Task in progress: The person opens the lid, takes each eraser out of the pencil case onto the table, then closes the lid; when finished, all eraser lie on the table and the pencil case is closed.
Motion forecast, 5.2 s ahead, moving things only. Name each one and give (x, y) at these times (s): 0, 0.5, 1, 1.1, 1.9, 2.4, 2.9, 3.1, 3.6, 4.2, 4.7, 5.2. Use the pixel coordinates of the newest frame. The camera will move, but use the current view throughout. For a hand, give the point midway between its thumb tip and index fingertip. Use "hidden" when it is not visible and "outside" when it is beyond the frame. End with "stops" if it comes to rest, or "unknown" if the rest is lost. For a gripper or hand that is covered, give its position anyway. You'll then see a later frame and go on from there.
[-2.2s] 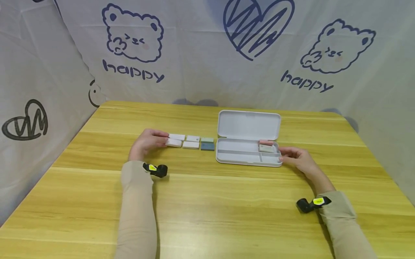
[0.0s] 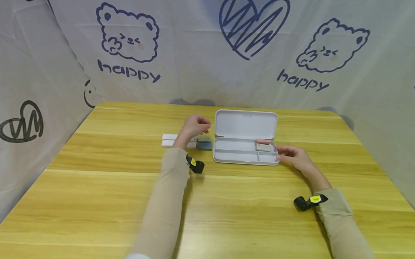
off-white eraser: (265, 147) (265, 147) (265, 147) (265, 147) (265, 147) (265, 147) (265, 148) (266, 148) (265, 148) (265, 147) (262, 143) (249, 139)
left hand: (209, 125) (235, 132) (251, 141) (252, 142) (253, 146) (253, 147) (253, 147) (254, 147) (255, 145) (258, 142) (254, 138) (243, 134)

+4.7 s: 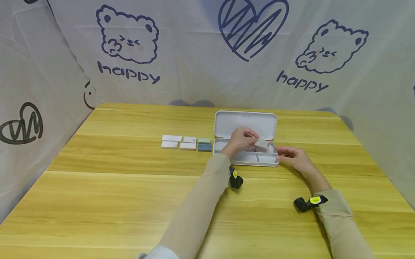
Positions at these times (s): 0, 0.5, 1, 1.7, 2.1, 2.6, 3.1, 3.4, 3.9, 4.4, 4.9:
off-white eraser: (261, 144) (249, 140) (237, 136) (215, 138) (207, 139) (202, 148) (204, 154) stops
left hand: (254, 139) (242, 135) (230, 132) (210, 133) (201, 134) (196, 143) (199, 149) (198, 150) (198, 148) (205, 139) (220, 137)

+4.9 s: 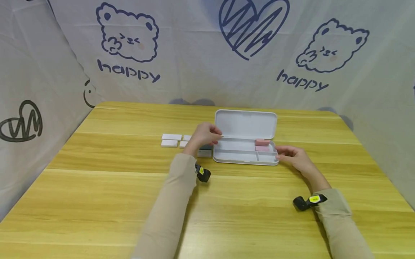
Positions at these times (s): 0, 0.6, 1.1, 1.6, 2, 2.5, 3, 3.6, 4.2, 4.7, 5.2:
salmon pink eraser: (262, 142) (262, 142) (262, 142) (262, 142) (262, 142) (262, 143) (260, 143) (260, 137) (256, 137) (249, 134) (236, 134)
left hand: (220, 136) (239, 132) (251, 133) (255, 137) (254, 139) (254, 141) (253, 139) (253, 136) (248, 132) (242, 131) (228, 130)

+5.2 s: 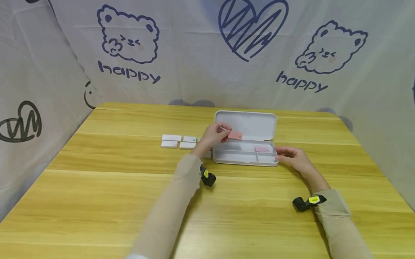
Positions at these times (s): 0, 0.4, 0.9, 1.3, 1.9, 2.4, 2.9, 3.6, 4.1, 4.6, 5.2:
salmon pink eraser: (235, 135) (221, 137) (207, 138) (194, 141) (188, 152) stops
left hand: (228, 131) (216, 133) (202, 133) (190, 136) (184, 147) (184, 150) (181, 148) (189, 138) (211, 136) (232, 138) (248, 142)

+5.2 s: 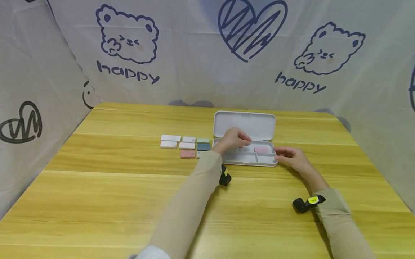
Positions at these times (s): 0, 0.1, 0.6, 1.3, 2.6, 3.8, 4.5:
light pinkish-purple eraser: (261, 150) (261, 150) (261, 150) (262, 150) (262, 148) (230, 137) (197, 136)
left hand: (247, 142) (248, 143) (253, 147) (254, 149) (256, 143) (223, 133) (191, 132)

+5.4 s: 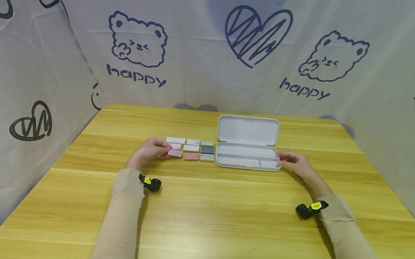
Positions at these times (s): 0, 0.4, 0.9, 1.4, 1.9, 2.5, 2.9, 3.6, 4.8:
left hand: (171, 149) (171, 151) (169, 151) (169, 143) (181, 138) (206, 131) (220, 123) (238, 118) (242, 120)

